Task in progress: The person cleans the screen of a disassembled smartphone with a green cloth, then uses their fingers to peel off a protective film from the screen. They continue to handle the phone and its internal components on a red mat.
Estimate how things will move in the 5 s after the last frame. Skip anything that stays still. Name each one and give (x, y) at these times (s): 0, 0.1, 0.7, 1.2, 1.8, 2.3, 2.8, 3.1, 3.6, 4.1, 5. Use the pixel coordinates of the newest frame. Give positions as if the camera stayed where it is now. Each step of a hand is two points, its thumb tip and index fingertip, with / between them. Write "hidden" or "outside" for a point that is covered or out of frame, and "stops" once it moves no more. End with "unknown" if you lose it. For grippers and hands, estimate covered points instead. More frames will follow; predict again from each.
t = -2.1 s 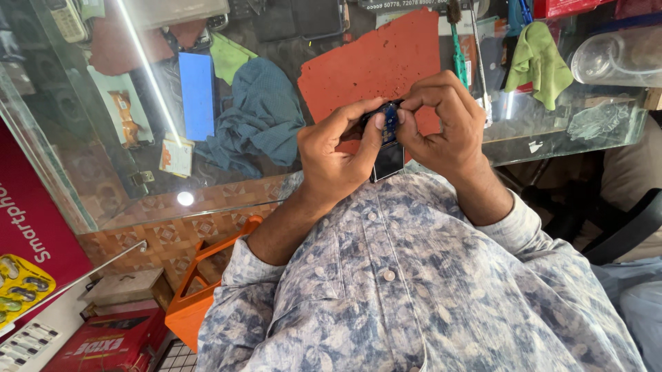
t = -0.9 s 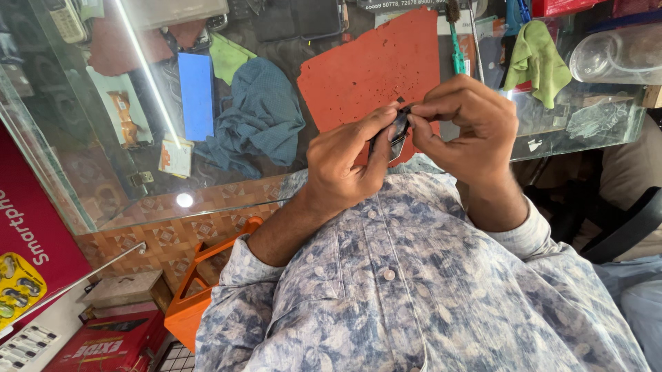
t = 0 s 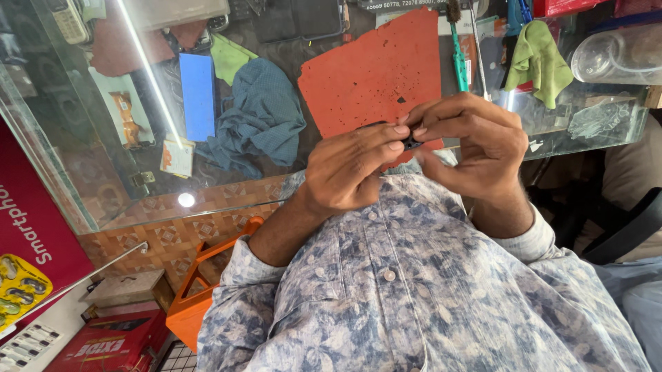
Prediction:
disassembled black keypad phone: (405, 141) (405, 140) (402, 130) (382, 133) (379, 114) (378, 107) (380, 110) (379, 109) (377, 110) (371, 104) (371, 104)
white keypad membrane sheet: (488, 105) (488, 105) (488, 105) (488, 105) (488, 105) (488, 105) (485, 109) (488, 114) (487, 126) (388, 123) (380, 121)
left hand: (376, 144)/(394, 139) (383, 143)/(394, 140) (384, 133)/(387, 127) (376, 117)/(377, 106) (392, 87)/(384, 61) (385, 127)/(377, 67) (382, 131)/(384, 76) (383, 131)/(384, 76) (388, 132)/(385, 75) (378, 118)/(379, 112) (375, 115)/(367, 114)
right hand: (411, 147)/(420, 131) (412, 154)/(422, 134) (406, 137)/(414, 123) (409, 124)/(411, 108) (483, 117)/(501, 99) (484, 116)/(497, 91) (486, 111)/(496, 104) (495, 120)/(500, 118) (503, 122)/(502, 125) (407, 115)/(411, 96) (401, 119)/(406, 121)

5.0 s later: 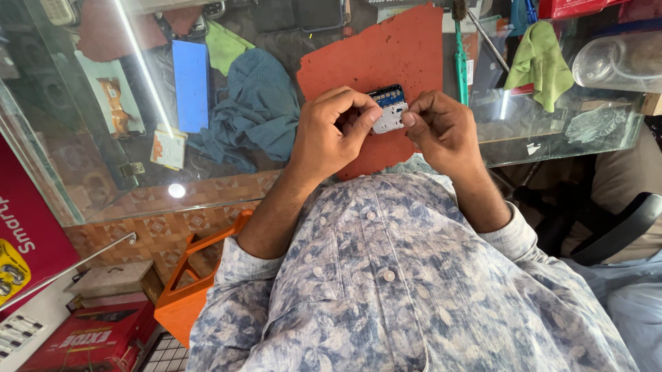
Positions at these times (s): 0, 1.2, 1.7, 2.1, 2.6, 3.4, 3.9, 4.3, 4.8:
white keypad membrane sheet: (390, 118) (388, 105) stops
left hand: (382, 110)/(373, 109) (371, 137)/(365, 100) (373, 136)/(368, 101) (372, 136)/(366, 94) (365, 132)/(364, 91) (366, 132)/(364, 95) (368, 134)/(368, 102) (373, 134)/(377, 107) (373, 130)/(381, 102)
right hand: (407, 116)/(411, 117) (404, 101)/(408, 108) (407, 102)/(409, 108) (404, 102)/(408, 109) (406, 102)/(409, 112) (403, 105)/(407, 112) stops

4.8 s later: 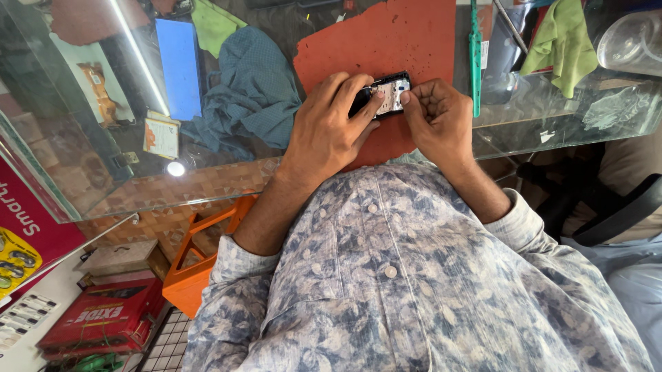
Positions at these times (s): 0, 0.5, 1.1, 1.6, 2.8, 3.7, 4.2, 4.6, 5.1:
left hand: (375, 124)/(383, 95) (377, 122)/(385, 95) (383, 120)/(399, 89) (384, 117)/(400, 87) (383, 116)/(399, 86) (387, 117)/(400, 87) (384, 116)/(398, 87) (385, 118)/(399, 89) (397, 113)/(400, 87)
right hand: (405, 94)/(410, 103) (405, 92)/(410, 101) (405, 92)/(411, 103) (406, 92)/(412, 103) (405, 90)/(411, 104) (406, 91)/(411, 104) (409, 88)/(412, 104) (407, 87)/(412, 106) (416, 79)/(417, 105)

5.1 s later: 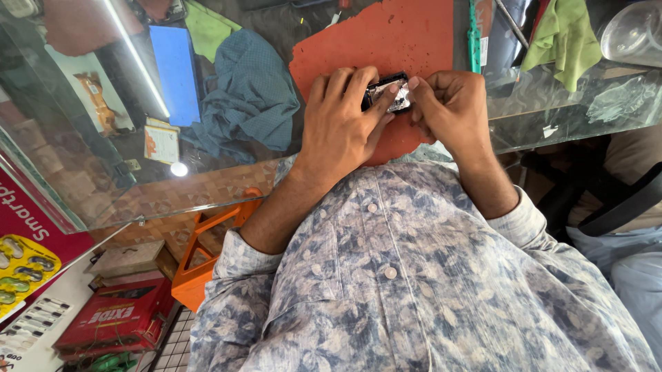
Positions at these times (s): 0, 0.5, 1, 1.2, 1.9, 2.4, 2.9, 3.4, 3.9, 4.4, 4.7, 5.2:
disassembled black keypad phone: (373, 96) (374, 96) (382, 98) (381, 98) (369, 108) (372, 99) (372, 100) (374, 100) (374, 96) (378, 120) (379, 124) (381, 130)
white keypad membrane sheet: (392, 96) (393, 95) (392, 95) (389, 94) (372, 102) (373, 100) (373, 101) (373, 100) (373, 98) (379, 102) (379, 105) (381, 110)
left hand: (393, 114)/(396, 87) (396, 116)/(396, 88) (386, 120)/(384, 53) (385, 114)/(386, 63) (386, 115)/(380, 73) (376, 105)/(384, 80) (379, 105)/(382, 83) (382, 106)/(382, 86) (382, 103)/(383, 83) (379, 94)/(381, 72) (376, 94)/(380, 74) (370, 97)/(384, 76)
right hand: (412, 79)/(414, 105) (425, 89)/(421, 102) (426, 91)/(426, 86) (417, 96)/(420, 79) (386, 102)/(402, 93) (390, 99)/(401, 99) (389, 98)/(401, 102) (389, 100)/(402, 101) (391, 97)/(402, 98) (392, 95)/(401, 85) (393, 100)/(407, 87) (398, 105)/(403, 91)

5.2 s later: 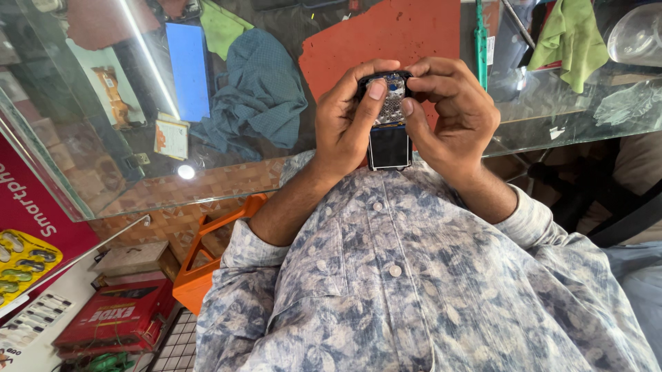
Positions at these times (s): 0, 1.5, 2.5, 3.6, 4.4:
disassembled black keypad phone: (389, 122) (392, 97) (392, 102) (400, 91) (384, 101)
white keypad membrane sheet: (389, 102) (394, 102) (393, 86) hidden (390, 80)
left hand: (378, 88)/(393, 67) (392, 97)/(396, 73) (387, 86)/(389, 60) (398, 90)/(401, 61) (388, 63)/(394, 36)
right hand: (406, 97)/(412, 83) (400, 88)/(408, 87) (401, 90)/(414, 78) (409, 87)/(419, 77) (406, 75)/(409, 68)

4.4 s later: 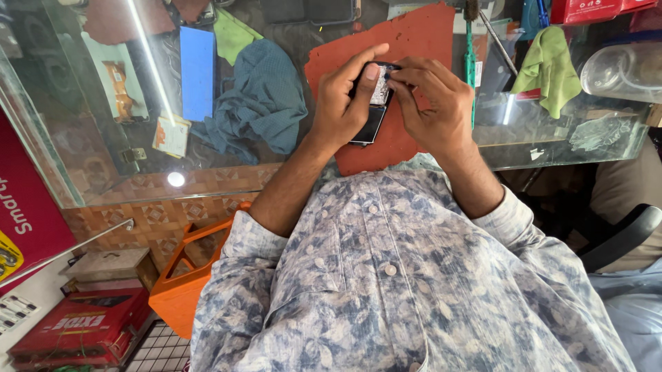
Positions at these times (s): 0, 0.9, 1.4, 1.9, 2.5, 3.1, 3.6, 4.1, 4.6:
disassembled black keypad phone: (372, 104) (371, 103) (371, 91) (380, 88) (381, 90) (381, 86) (380, 89) (380, 94) (388, 83)
white keypad membrane sheet: (379, 86) (374, 81) (367, 74) (368, 75) (370, 76) (367, 77) (372, 75) (375, 80) (371, 85)
left hand: (377, 69)/(385, 46) (380, 82)/(382, 48) (362, 70)/(360, 45) (367, 80)/(358, 56) (373, 86)/(364, 57) (369, 80)/(361, 50) (371, 78)/(367, 52) (368, 73)/(369, 56) (360, 68)/(367, 45)
right hand: (394, 82)/(396, 75) (389, 76)/(392, 70) (389, 86)/(400, 75) (383, 86)/(389, 75) (388, 87)/(397, 83) (384, 90)/(395, 87) (384, 76)/(395, 83) (384, 76)/(395, 84) (378, 84)/(395, 87)

